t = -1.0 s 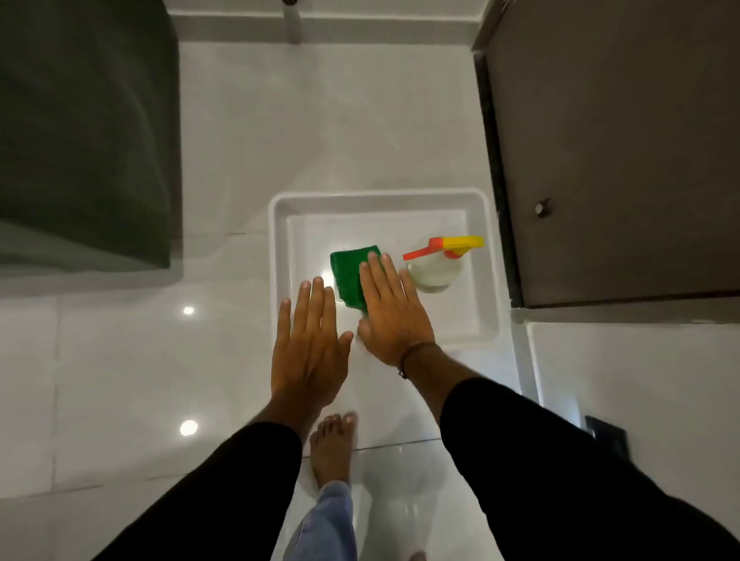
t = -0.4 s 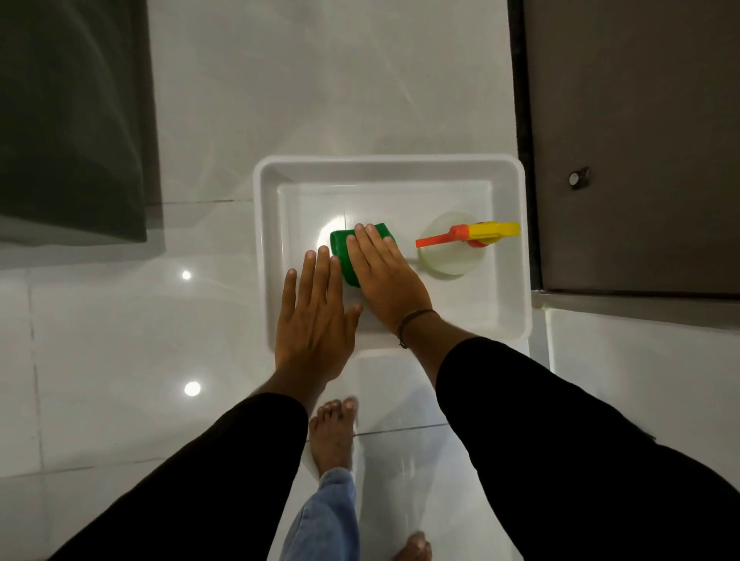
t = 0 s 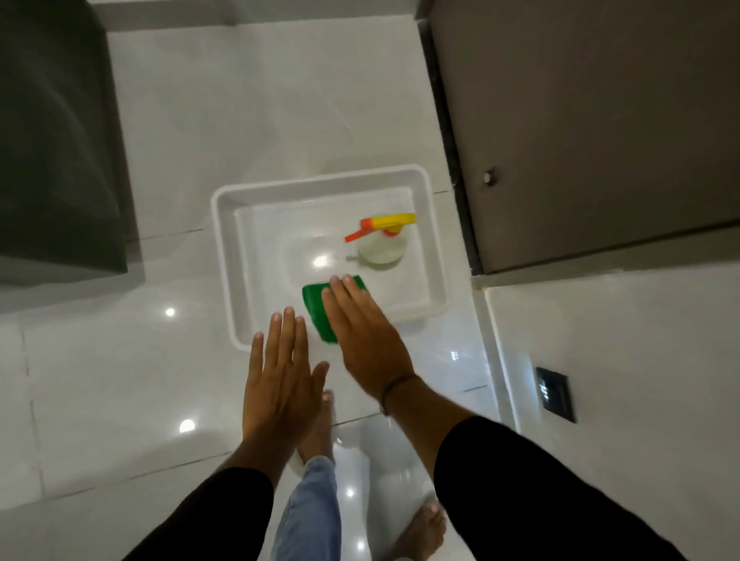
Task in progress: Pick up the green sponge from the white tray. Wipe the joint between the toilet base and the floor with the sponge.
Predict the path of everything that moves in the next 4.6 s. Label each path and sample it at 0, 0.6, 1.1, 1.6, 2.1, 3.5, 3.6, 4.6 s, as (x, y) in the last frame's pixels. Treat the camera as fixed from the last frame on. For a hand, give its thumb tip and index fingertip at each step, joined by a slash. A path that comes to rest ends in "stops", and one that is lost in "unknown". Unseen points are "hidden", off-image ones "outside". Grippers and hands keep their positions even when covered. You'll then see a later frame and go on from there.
green sponge: (333, 309) (454, 449) (462, 376) (465, 362) (469, 349) (496, 472) (499, 482) (482, 395)
left hand: (320, 358)/(292, 320) (418, 470)/(397, 430) (430, 385)/(419, 358) (426, 380)/(417, 352) stops
right hand: (346, 321)/(336, 287) (462, 471)/(454, 432) (472, 385)/(464, 362) (449, 367)/(465, 342) (460, 351)/(467, 333) (488, 479)/(496, 459) (489, 486)/(498, 467) (471, 400)/(479, 379)

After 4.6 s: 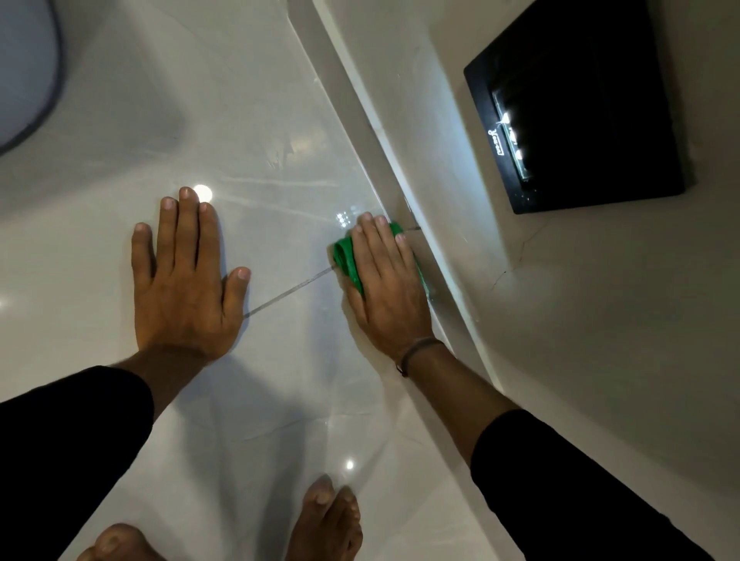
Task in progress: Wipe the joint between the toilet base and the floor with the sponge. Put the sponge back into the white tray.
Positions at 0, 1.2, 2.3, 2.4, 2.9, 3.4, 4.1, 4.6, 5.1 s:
green sponge: (372, 259) (286, 99) (308, 138) (328, 175) (406, 332) (334, 190) (427, 367) hidden hidden
left hand: (235, 267)/(194, 205) (234, 266)/(192, 207) (233, 267)/(191, 205) (233, 267)/(190, 204) (232, 268)/(192, 207) (232, 268)/(189, 206) (219, 283)/(183, 214) unknown
right hand: (358, 277)/(365, 229) (270, 118)/(273, 57) (303, 162)/(302, 107) (314, 195)/(316, 135) (379, 339)/(393, 290) (331, 208)/(324, 156) (420, 389)/(430, 343) unknown

